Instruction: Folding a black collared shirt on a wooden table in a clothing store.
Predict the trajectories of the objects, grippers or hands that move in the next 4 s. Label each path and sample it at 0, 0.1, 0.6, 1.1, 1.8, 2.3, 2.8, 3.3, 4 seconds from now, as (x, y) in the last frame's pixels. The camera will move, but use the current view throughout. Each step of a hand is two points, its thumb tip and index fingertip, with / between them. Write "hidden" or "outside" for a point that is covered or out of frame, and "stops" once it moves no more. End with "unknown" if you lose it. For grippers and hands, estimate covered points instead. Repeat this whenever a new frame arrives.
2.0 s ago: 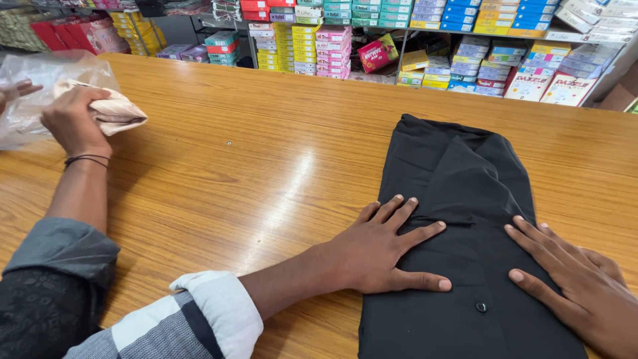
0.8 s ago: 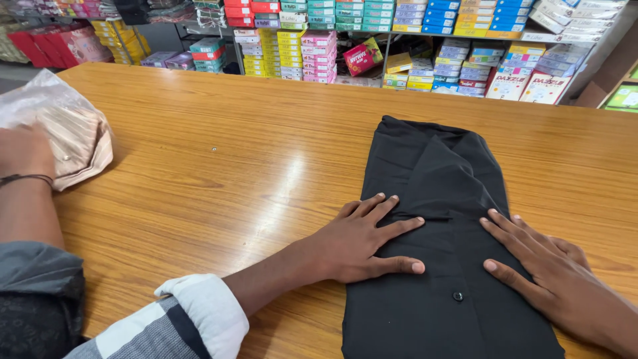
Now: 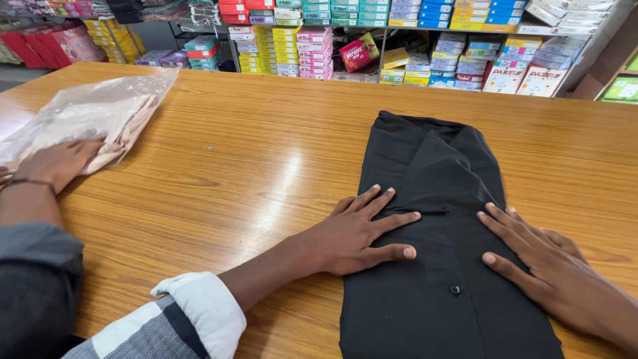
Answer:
black collared shirt: (439, 236) (439, 237) (441, 237) (438, 239) (424, 236) (419, 235) (420, 207) (428, 243) (434, 246)
left hand: (410, 256)/(415, 216) (410, 257)/(415, 217) (428, 312)/(452, 264) (410, 273)/(431, 237) (395, 251)/(410, 215) (413, 350)/(446, 293) (407, 268)/(424, 260) (394, 181)/(412, 201) (394, 240)/(410, 197)
right hand: (495, 261)/(485, 216) (498, 262)/(486, 217) (508, 278)/(472, 242) (496, 266)/(484, 218) outside/(468, 260) (503, 350)/(462, 262) (527, 334)/(468, 252) (504, 309)/(471, 270) (519, 308)/(484, 267)

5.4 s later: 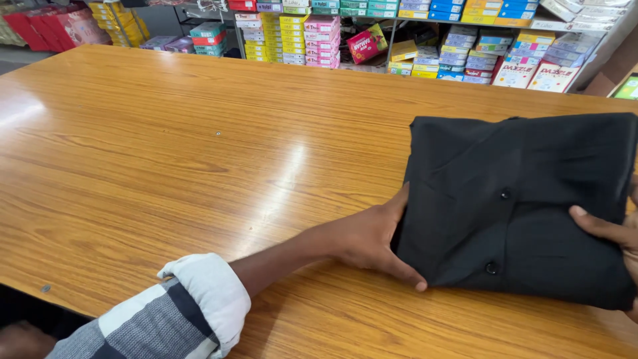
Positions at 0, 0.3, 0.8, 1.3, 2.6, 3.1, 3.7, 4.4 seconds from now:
black collared shirt: (516, 207) (503, 218) (498, 200) (491, 218) (466, 206) (467, 212) (466, 205) (462, 201)
left hand: (420, 288)/(418, 174) (430, 260)/(428, 171) (430, 221)/(414, 150) (434, 249)/(419, 131) (404, 192)/(393, 157) (406, 196)/(394, 166) (404, 197)/(393, 181) (438, 260)/(417, 178)
right hand: (572, 212)/(585, 218) (564, 212)/(587, 188) (573, 217)/(587, 162) (567, 213)/(584, 171) (506, 302)/(482, 263) (455, 310)/(435, 274) (461, 295)/(449, 265) (471, 279)/(481, 226)

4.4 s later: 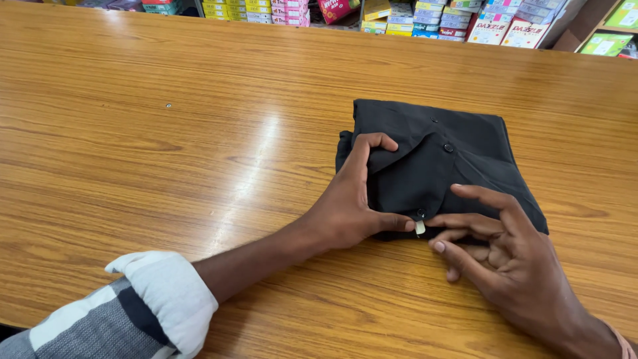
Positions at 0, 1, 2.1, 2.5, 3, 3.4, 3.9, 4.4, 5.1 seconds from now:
black collared shirt: (441, 168) (454, 174) (452, 171) (446, 170) (456, 177) (472, 195) (450, 187) (451, 207) (452, 175)
white hang tag: (420, 226) (445, 235) (445, 236) (449, 234) (439, 255) (435, 268) (400, 352) (418, 338) (418, 338)
left hand: (417, 231)/(394, 145) (397, 175)/(389, 148) (416, 208)/(415, 155) (411, 194)/(416, 149) (400, 193)/(407, 148) (418, 196)/(407, 157) (400, 170)/(383, 151) (391, 168)/(365, 138) (408, 152)/(367, 85)
right hand: (449, 247)/(459, 192) (452, 242)/(477, 221) (453, 238)/(476, 195) (458, 240)/(493, 200) (456, 290)/(453, 265) (463, 315)/(440, 293) (480, 328)/(446, 330) (535, 160)/(546, 164) (518, 183)/(515, 155)

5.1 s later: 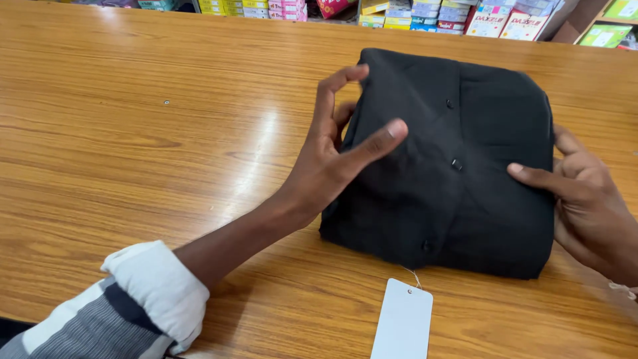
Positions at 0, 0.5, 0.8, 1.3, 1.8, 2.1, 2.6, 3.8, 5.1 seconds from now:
black collared shirt: (446, 168) (446, 184) (445, 191) (441, 203) (446, 192) (447, 190) (456, 191) (452, 182) (504, 146)
white hang tag: (403, 323) (403, 323) (403, 323) (403, 323) (403, 323) (403, 323) (403, 323) (403, 323) (491, 232)
left hand: (399, 143)/(360, 77) (378, 199)/(335, 114) (368, 202)/(360, 103) (363, 149)/(336, 106) (375, 206)/(365, 96) (373, 188)/(362, 128) (360, 176)/(363, 122) (398, 245)/(411, 203) (374, 178)/(373, 133)
right hand: (513, 175)/(511, 148) (503, 203)/(502, 152) (497, 195)/(498, 161) (504, 204)/(493, 180) (500, 185)/(503, 156) (497, 187)/(515, 150) (510, 185)/(522, 142) (452, 283)/(437, 200) (596, 178)/(592, 174)

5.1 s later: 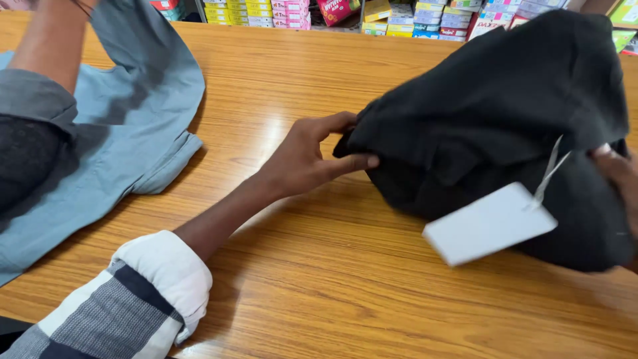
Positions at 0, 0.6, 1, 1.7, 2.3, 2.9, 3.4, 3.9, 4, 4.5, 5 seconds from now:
black collared shirt: (503, 145) (489, 162) (471, 166) (433, 173) (454, 253) (420, 198) (414, 190) (405, 213) (408, 214) (406, 214) (402, 219)
white hang tag: (488, 224) (485, 172) (457, 179) (387, 197) stops
left hand: (376, 172)/(375, 130) (383, 156)/(350, 100) (407, 214)/(388, 88) (370, 179)/(363, 143) (394, 191)/(381, 181) (349, 124)/(341, 117) (355, 124)/(348, 112) (357, 138)/(346, 122) (363, 140)/(352, 112) (412, 253)/(419, 176) (414, 230)/(408, 161)
right hand: (595, 178)/(592, 174) (582, 153)/(543, 160) unknown

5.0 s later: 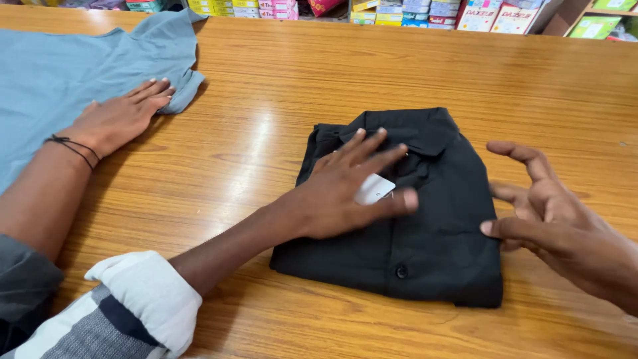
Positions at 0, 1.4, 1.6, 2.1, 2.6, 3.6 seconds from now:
black collared shirt: (394, 209) (407, 225) (402, 226) (401, 202) (401, 201) (395, 197)
white hang tag: (372, 187) (372, 187) (372, 187) (372, 187) (386, 199) (380, 196)
left hand: (404, 220)/(397, 151) (338, 133)/(336, 128) (378, 157)/(375, 117) (389, 205)/(384, 146) (406, 210)/(394, 187) (389, 185)/(399, 144)
right hand: (483, 223)/(498, 159) (463, 224)/(441, 178) (457, 284)/(432, 196) (455, 230)/(440, 170) (454, 225)/(446, 166) (435, 247)/(429, 179)

